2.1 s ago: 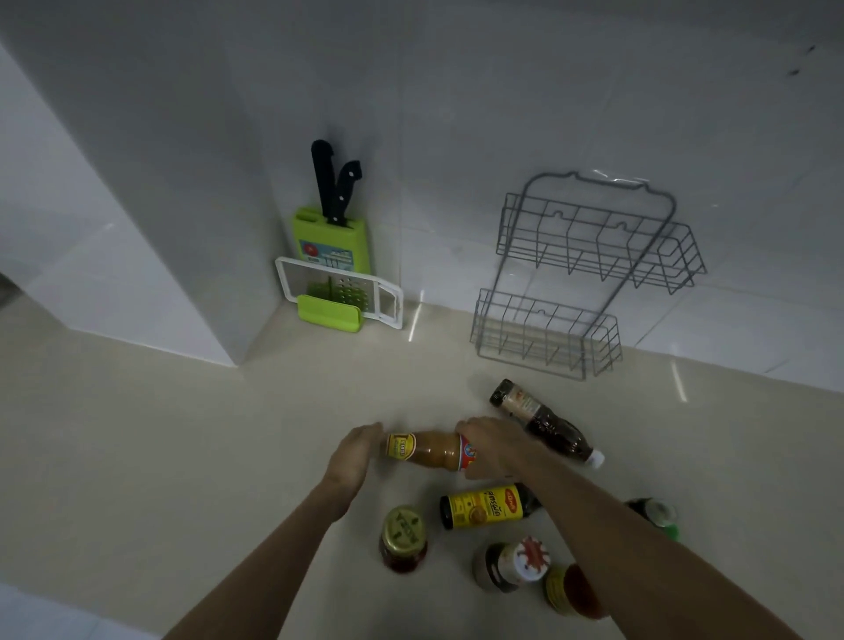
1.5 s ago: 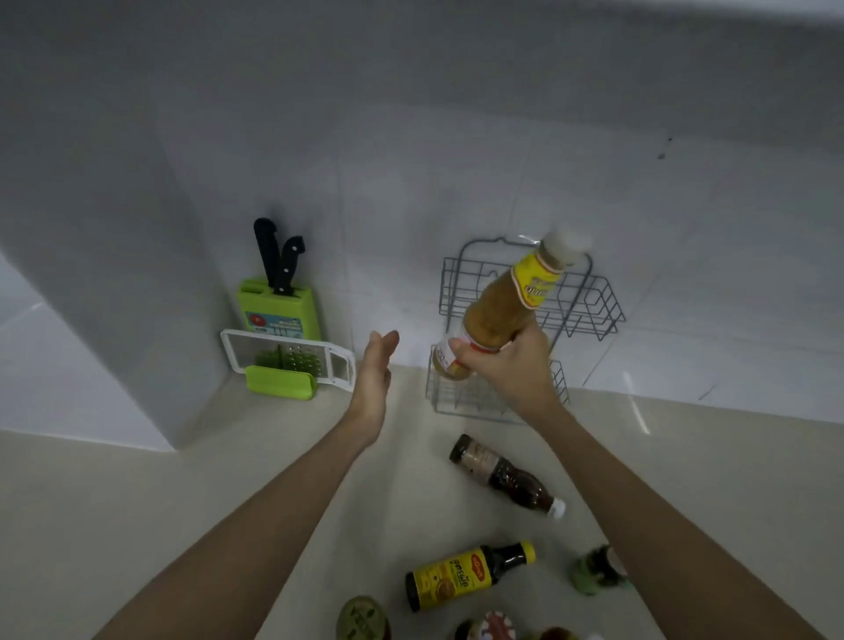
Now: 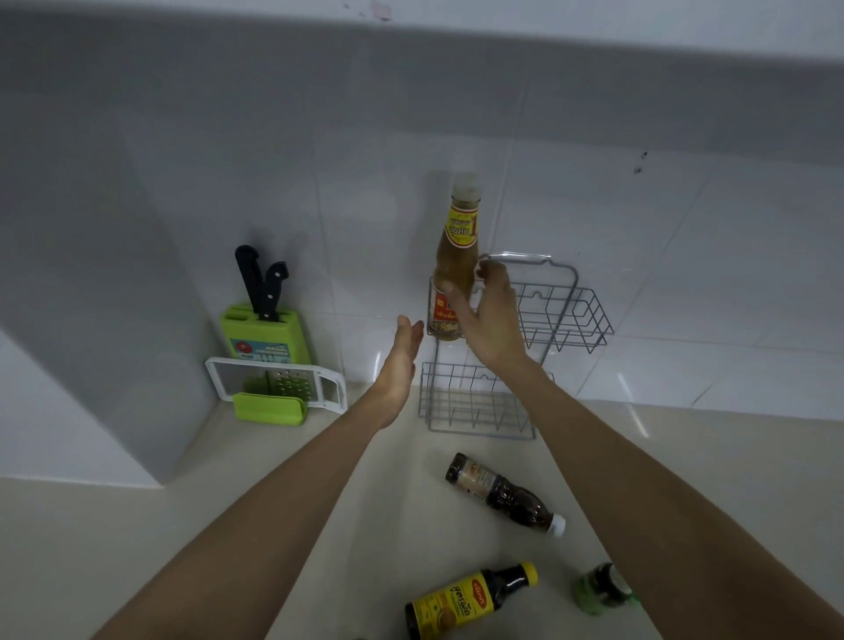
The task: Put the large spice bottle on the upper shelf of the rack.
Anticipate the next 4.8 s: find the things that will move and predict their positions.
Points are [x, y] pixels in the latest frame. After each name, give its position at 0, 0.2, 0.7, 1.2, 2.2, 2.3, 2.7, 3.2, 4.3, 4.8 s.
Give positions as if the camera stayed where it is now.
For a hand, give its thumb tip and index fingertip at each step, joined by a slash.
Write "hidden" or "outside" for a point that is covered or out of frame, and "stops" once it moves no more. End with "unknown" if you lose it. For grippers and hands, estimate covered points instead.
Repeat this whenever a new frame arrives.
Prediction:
dark sauce bottle with white cap: [502, 494] [502, 494] [500, 492] [504, 459] [498, 288] stops
left hand: [402, 317]/[420, 320] [399, 361]/[415, 366] [428, 400]/[441, 411] [441, 375]/[441, 370] [439, 283]/[440, 269] [439, 284]/[440, 269] [438, 283]/[437, 268] [442, 284]/[443, 267] [436, 516]/[444, 501] [430, 557]/[435, 541]
right hand: [442, 283]/[475, 271] [495, 371]/[501, 359] [521, 532]/[531, 497] [497, 451]/[515, 436] [483, 253]/[506, 240] [482, 253]/[505, 242] [479, 293]/[506, 265] [480, 292]/[498, 269] [513, 548]/[501, 520] [517, 591]/[511, 568]

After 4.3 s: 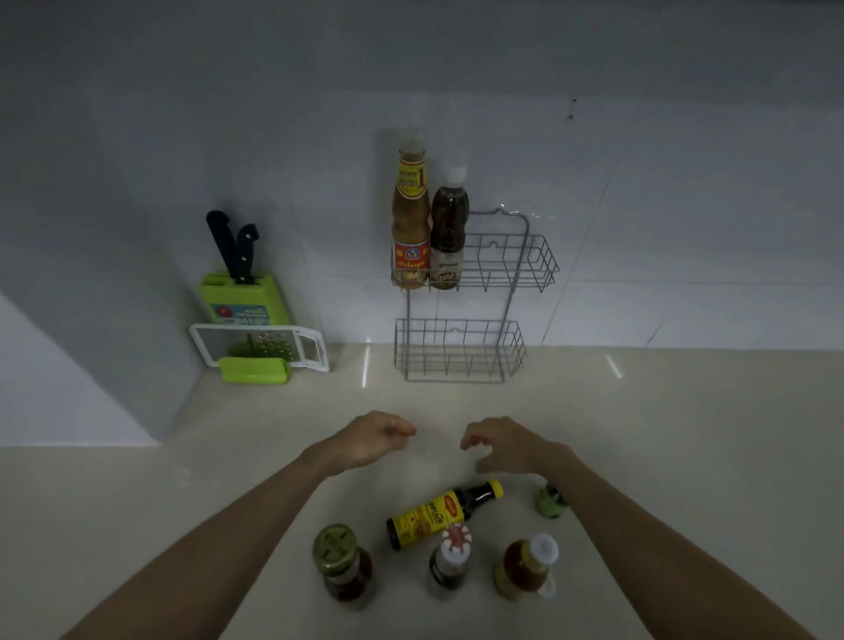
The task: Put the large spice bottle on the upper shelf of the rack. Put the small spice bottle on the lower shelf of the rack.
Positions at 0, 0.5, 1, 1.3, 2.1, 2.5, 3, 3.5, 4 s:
Maggi bottle with yellow cap: [442, 513] [438, 515] [484, 351] [523, 203] [480, 236] stops
left hand: [406, 442]/[414, 432] [403, 478]/[409, 469] [404, 363]/[394, 332] [419, 262]/[376, 225] [445, 271]/[405, 216] [444, 279]/[403, 216] [430, 287]/[405, 242] [312, 453]/[318, 429] [369, 583]/[355, 543]
right hand: [476, 466]/[466, 446] [482, 503]/[478, 487] [492, 317]/[488, 310] [546, 168]/[549, 155] [472, 223]/[479, 210] [473, 219]/[480, 208] [482, 237]/[504, 219] [415, 399]/[402, 385] [317, 590]/[314, 541]

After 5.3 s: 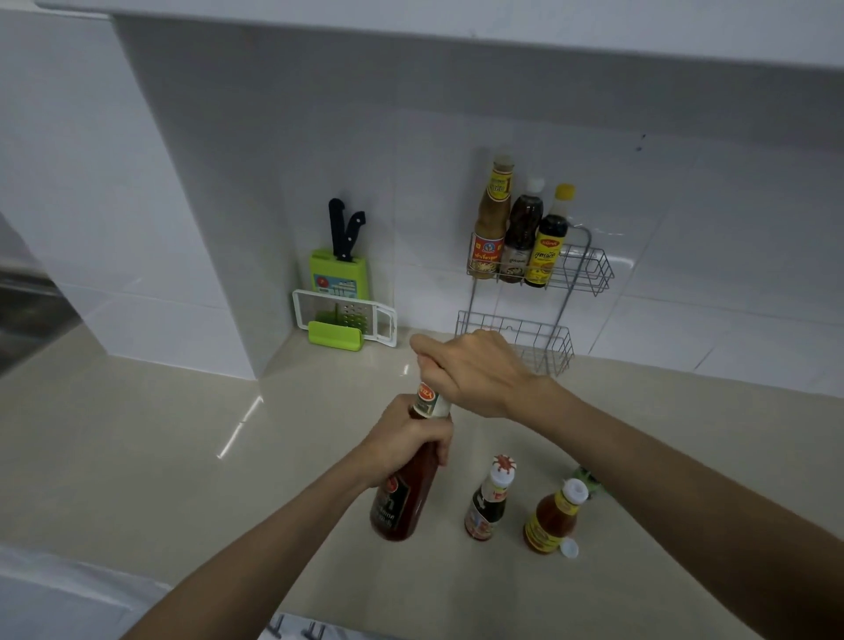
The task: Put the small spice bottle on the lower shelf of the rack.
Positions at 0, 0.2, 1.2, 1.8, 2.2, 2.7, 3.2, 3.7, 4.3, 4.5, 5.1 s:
ketchup bottle with gold cap: [410, 465] [405, 468] [432, 417] [475, 354] [493, 311] [482, 314] [475, 316] stops
left hand: [444, 444]/[441, 448] [440, 445]/[436, 451] [467, 405]/[451, 383] [492, 406]/[473, 370] [453, 362]/[445, 330] [457, 357]/[453, 332] [459, 360]/[463, 330] [461, 355]/[451, 329] [459, 367]/[450, 333] [464, 357]/[453, 326] [467, 356]/[459, 328]
right hand: [422, 356]/[432, 359] [412, 362]/[430, 368] [439, 333]/[456, 351] [474, 347]/[480, 335] [484, 316]/[505, 302] [473, 316]/[484, 309] [466, 316]/[481, 305] [473, 324]/[487, 309] [491, 342]/[500, 322] [485, 329]/[495, 310] [471, 296]/[483, 294]

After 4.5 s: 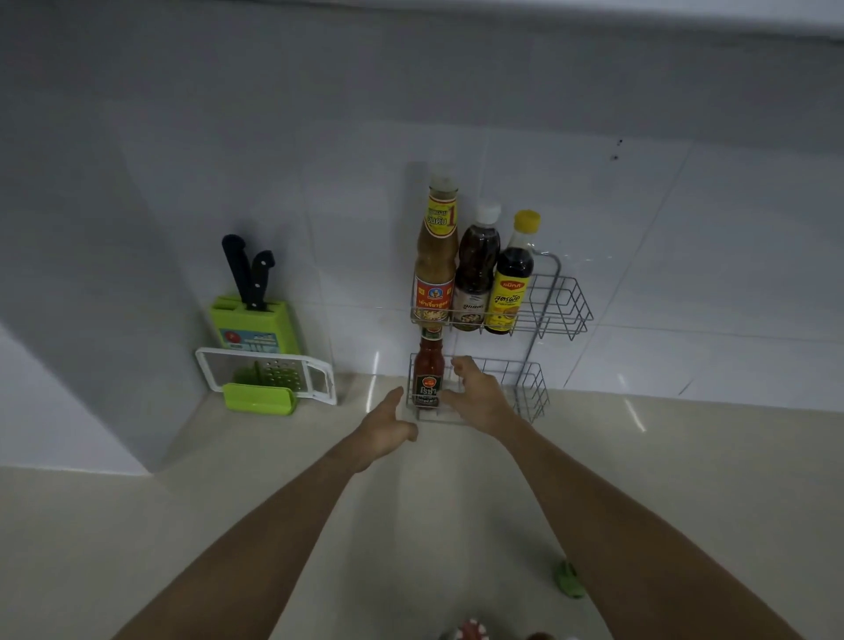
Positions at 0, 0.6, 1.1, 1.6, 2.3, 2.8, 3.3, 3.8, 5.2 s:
oyster sauce bottle with red and white cap: [470, 632] [470, 632] [470, 632] [470, 632] [470, 632] [470, 632] [470, 632] [445, 626] [410, 599]
left hand: [415, 433]/[400, 386] [421, 423]/[411, 381] [421, 427]/[417, 381] [419, 427]/[415, 381] [418, 426]/[411, 380] [413, 426]/[400, 379] [413, 616]/[447, 547] outside outside/[447, 638]
right hand: [440, 392]/[452, 363] [421, 344]/[436, 336] [418, 361]/[431, 331] [416, 363]/[433, 337] [424, 374]/[435, 348] [435, 384]/[450, 357] [446, 543]/[450, 532] outside/[444, 604] [452, 559]/[461, 519]

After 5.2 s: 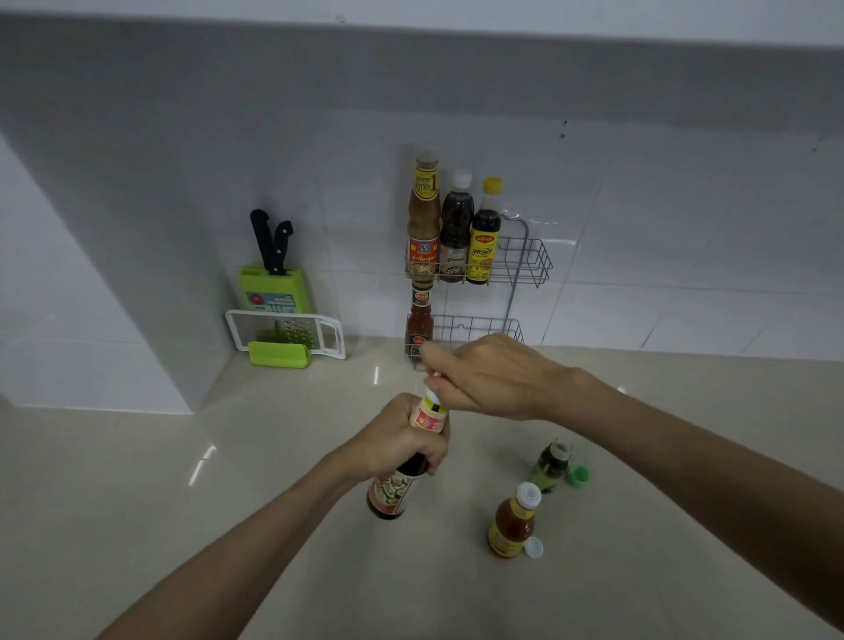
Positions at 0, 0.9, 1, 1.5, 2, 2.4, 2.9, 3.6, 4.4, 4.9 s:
oyster sauce bottle with red and white cap: [407, 458] [412, 458] [419, 457] [412, 464] [404, 450] [436, 407] [440, 388] [454, 315] [444, 324] [444, 324]
left hand: [436, 458]/[432, 458] [439, 460]/[441, 458] [442, 457]/[446, 454] [435, 466]/[441, 463] [435, 429]/[428, 434] [452, 466]/[448, 428] [446, 438]/[433, 406] [424, 344]/[403, 308] [427, 347]/[417, 309] [427, 346]/[410, 311]
right hand: [430, 379]/[438, 365] [427, 375]/[451, 364] [429, 364]/[463, 367] [422, 377]/[457, 377] [423, 377]/[441, 392] [419, 318]/[447, 334] [435, 383]/[440, 361] [446, 323]/[455, 313] [439, 326]/[448, 314] [447, 330]/[461, 310]

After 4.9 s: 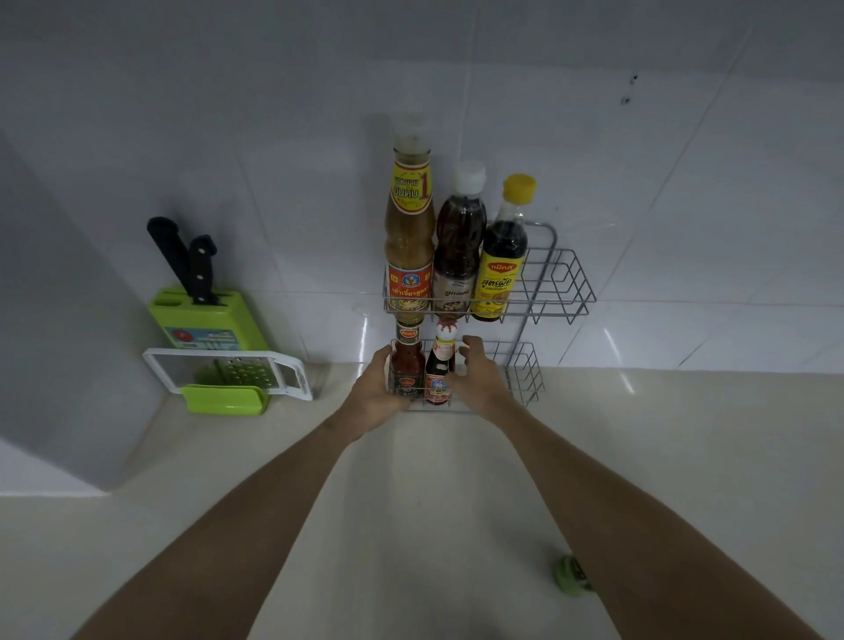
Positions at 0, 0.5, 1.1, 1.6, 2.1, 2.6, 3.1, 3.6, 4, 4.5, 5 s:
chili sauce bottle with yellow label: outside outside outside outside outside outside outside outside [490, 570] [496, 446] [489, 360]
white bottle cap: outside outside outside outside outside outside [571, 613] [541, 530] [519, 469] [533, 384] [502, 348]
left hand: [418, 403]/[393, 347] [470, 583]/[497, 525] outside outside outside outside outside outside outside/[487, 617] [489, 548]/[450, 456] [470, 418]/[434, 359]
right hand: [444, 374]/[462, 341] [586, 514]/[565, 486] outside outside/[580, 634] outside outside/[571, 632] outside/[564, 625] [483, 571]/[554, 610] [473, 512]/[507, 502] [485, 451]/[497, 420] [475, 373]/[491, 355]

